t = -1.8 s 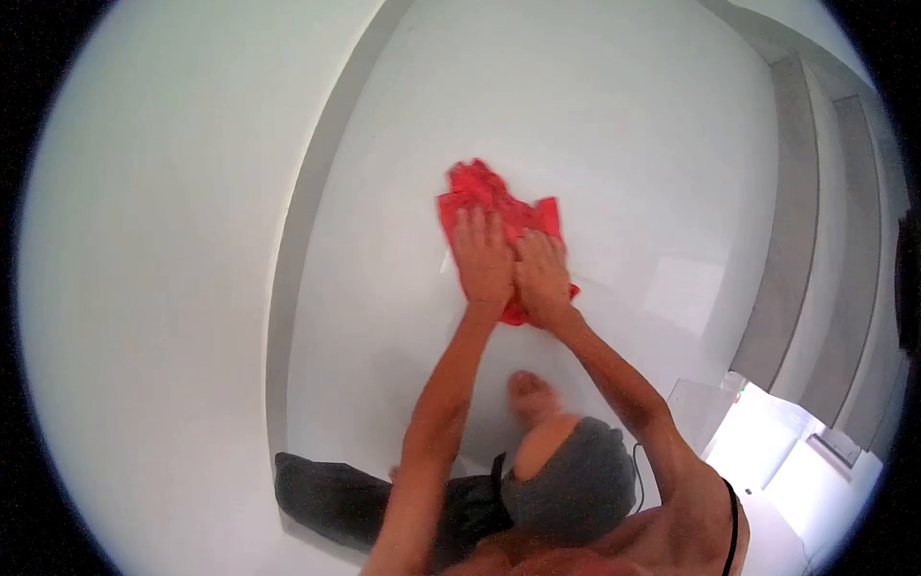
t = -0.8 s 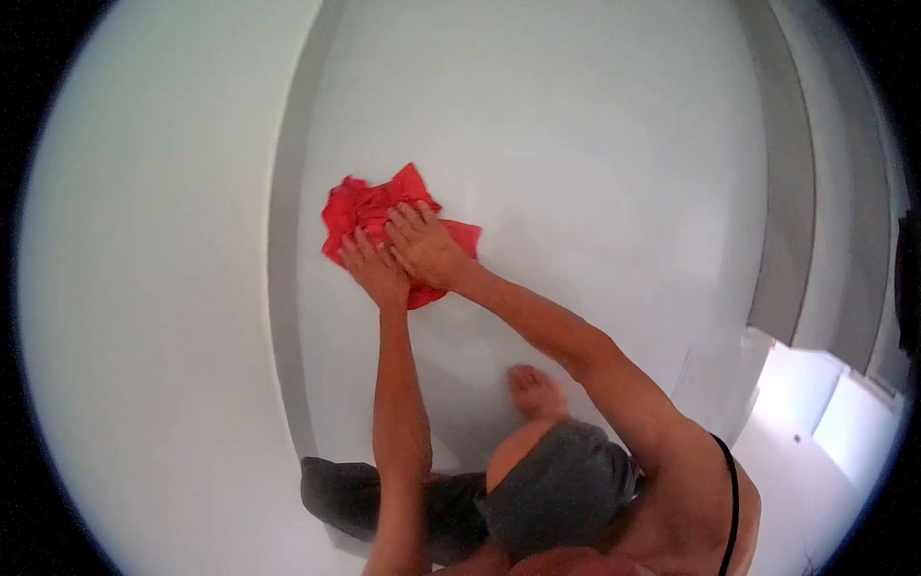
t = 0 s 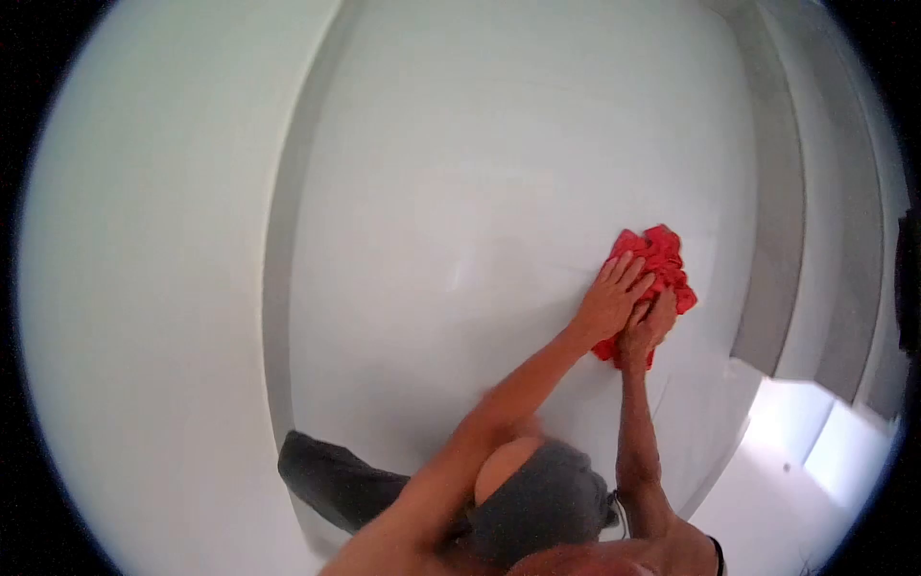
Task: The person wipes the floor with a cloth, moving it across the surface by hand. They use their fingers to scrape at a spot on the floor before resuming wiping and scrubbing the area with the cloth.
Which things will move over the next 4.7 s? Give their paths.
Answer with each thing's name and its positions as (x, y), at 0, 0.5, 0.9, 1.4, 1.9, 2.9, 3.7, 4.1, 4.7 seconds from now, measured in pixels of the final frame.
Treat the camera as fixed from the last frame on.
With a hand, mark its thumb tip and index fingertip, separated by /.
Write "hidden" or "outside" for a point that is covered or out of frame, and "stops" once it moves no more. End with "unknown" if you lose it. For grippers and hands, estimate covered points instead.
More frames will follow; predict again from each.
red cloth: (645, 284) (464, 212) (413, 192) (407, 201) (406, 197) (416, 199) (399, 240) (502, 198) (420, 182)
left hand: (643, 300)/(648, 272) (460, 228)/(445, 206) (413, 217)/(406, 191) (276, 239)/(279, 222) (413, 225)/(403, 192) (419, 205)/(407, 188) (412, 263)/(394, 249) (504, 217)/(508, 196) (416, 201)/(405, 182)
right hand: (642, 298)/(660, 284) (466, 218)/(468, 193) (425, 209)/(423, 185) (416, 207)/(412, 183) (431, 210)/(425, 180) (423, 209)/(417, 188) (407, 267)/(401, 244) (514, 223)/(522, 203) (416, 199)/(420, 178)

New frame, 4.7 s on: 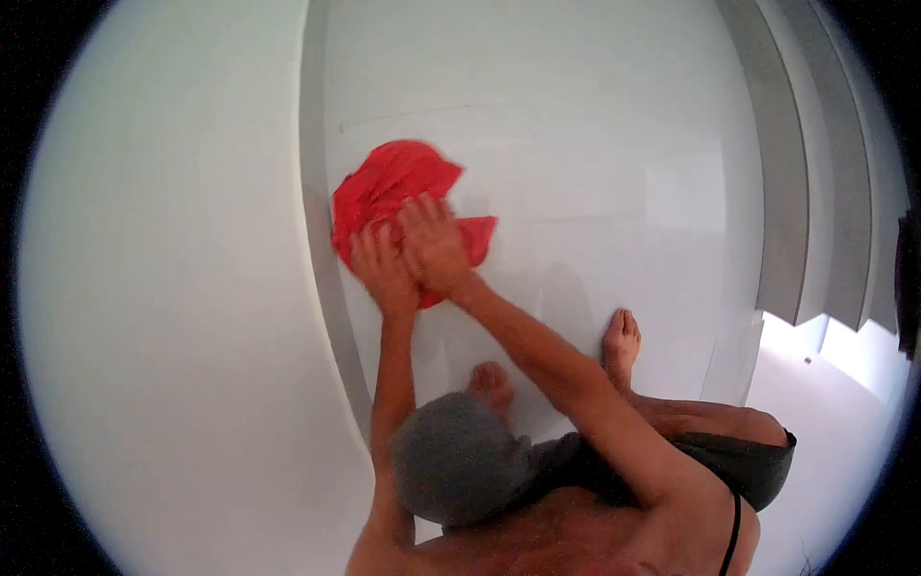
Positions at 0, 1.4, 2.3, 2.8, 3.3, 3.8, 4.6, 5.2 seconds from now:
red cloth: (404, 216) (507, 272) (519, 255) (549, 229) (542, 220) (527, 202) (614, 194) (588, 258)
left hand: (404, 242)/(385, 221) (504, 309)/(500, 282) (517, 282)/(516, 255) (545, 260)/(547, 236) (533, 241)/(535, 213) (509, 224)/(512, 194) (619, 216)/(625, 188) (596, 283)/(589, 265)
right hand: (405, 240)/(403, 212) (512, 310)/(513, 283) (526, 283)/(527, 255) (556, 264)/(562, 239) (538, 243)/(546, 215) (525, 225)/(533, 196) (613, 211)/(622, 201) (596, 280)/(596, 253)

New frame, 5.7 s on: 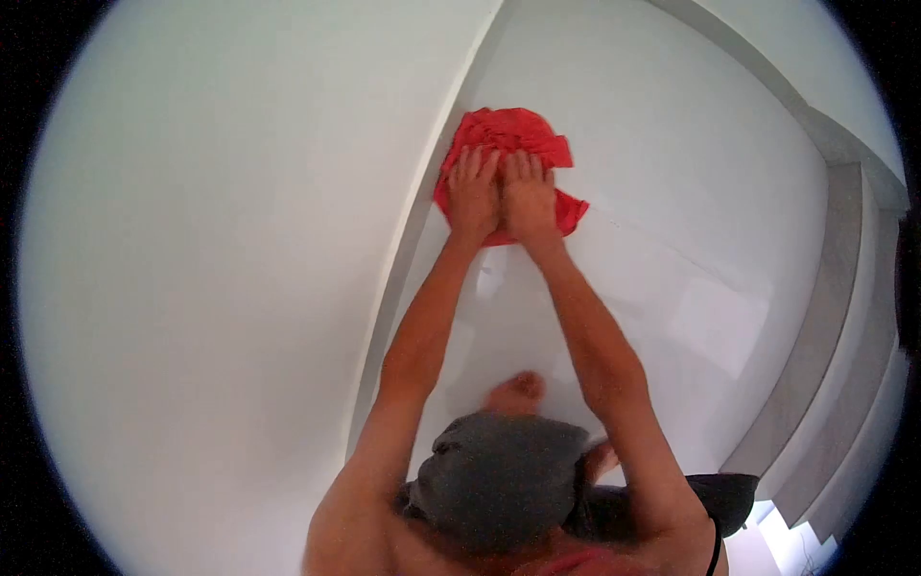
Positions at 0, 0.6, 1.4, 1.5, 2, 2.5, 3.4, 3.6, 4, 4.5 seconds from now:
red cloth: (507, 170) (697, 421) (618, 381) (612, 376) (570, 343) (547, 346) (540, 343) (537, 339) (538, 338) (538, 351)
left hand: (495, 179)/(496, 151) (694, 434)/(701, 421) (613, 387)/(610, 379) (610, 373)/(605, 367) (578, 313)/(576, 293) (537, 289)/(529, 291) (532, 299)/(522, 278) (533, 289)/(521, 268) (529, 301)/(518, 285) (530, 310)/(521, 297)
right hand: (508, 184)/(513, 160) (693, 436)/(702, 423) (617, 393)/(623, 380) (617, 386)/(623, 372) (592, 305)/(604, 299) (546, 287)/(556, 283) (531, 275)/(538, 275) (524, 267)/(532, 262) (524, 271)/(530, 263) (529, 280)/(536, 271)

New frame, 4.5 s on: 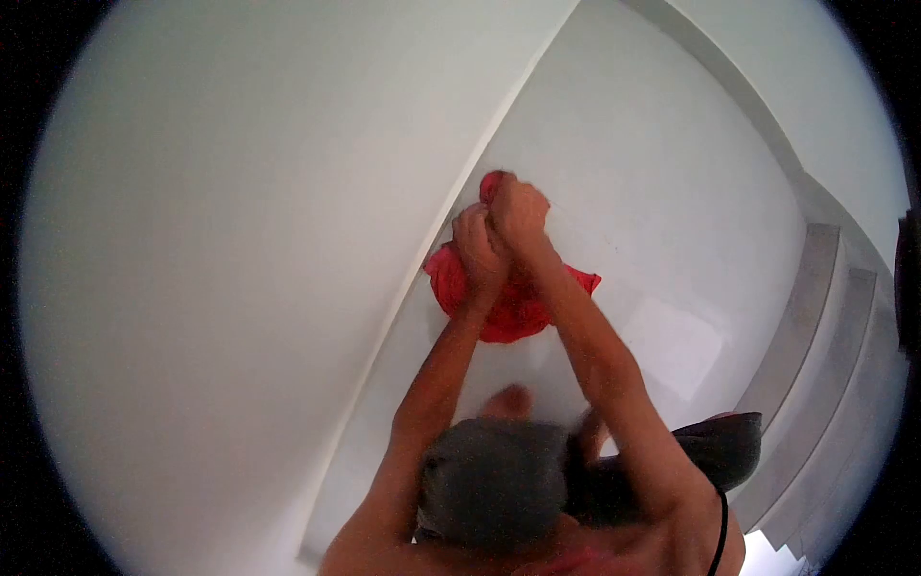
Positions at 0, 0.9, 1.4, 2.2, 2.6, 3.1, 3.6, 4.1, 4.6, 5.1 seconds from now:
red cloth: (508, 274) (511, 274) (516, 275) (543, 276) (621, 242) (675, 290) (568, 218) (621, 231) (623, 209) (607, 119)
left hand: (503, 218)/(491, 204) (497, 223)/(492, 215) (502, 226)/(502, 217) (528, 289)/(525, 267) (618, 254)/(619, 232) (673, 300)/(681, 282) (557, 221)/(547, 197) (614, 241)/(618, 219) (603, 209)/(618, 197) (580, 106)/(593, 92)
right hand: (498, 188)/(506, 180) (496, 192)/(505, 186) (504, 192)/(510, 185) (539, 296)/(554, 270) (626, 263)/(634, 253) (669, 297)/(680, 295) (556, 224)/(569, 206) (617, 243)/(631, 234) (647, 227)/(656, 219) (580, 115)/(600, 106)

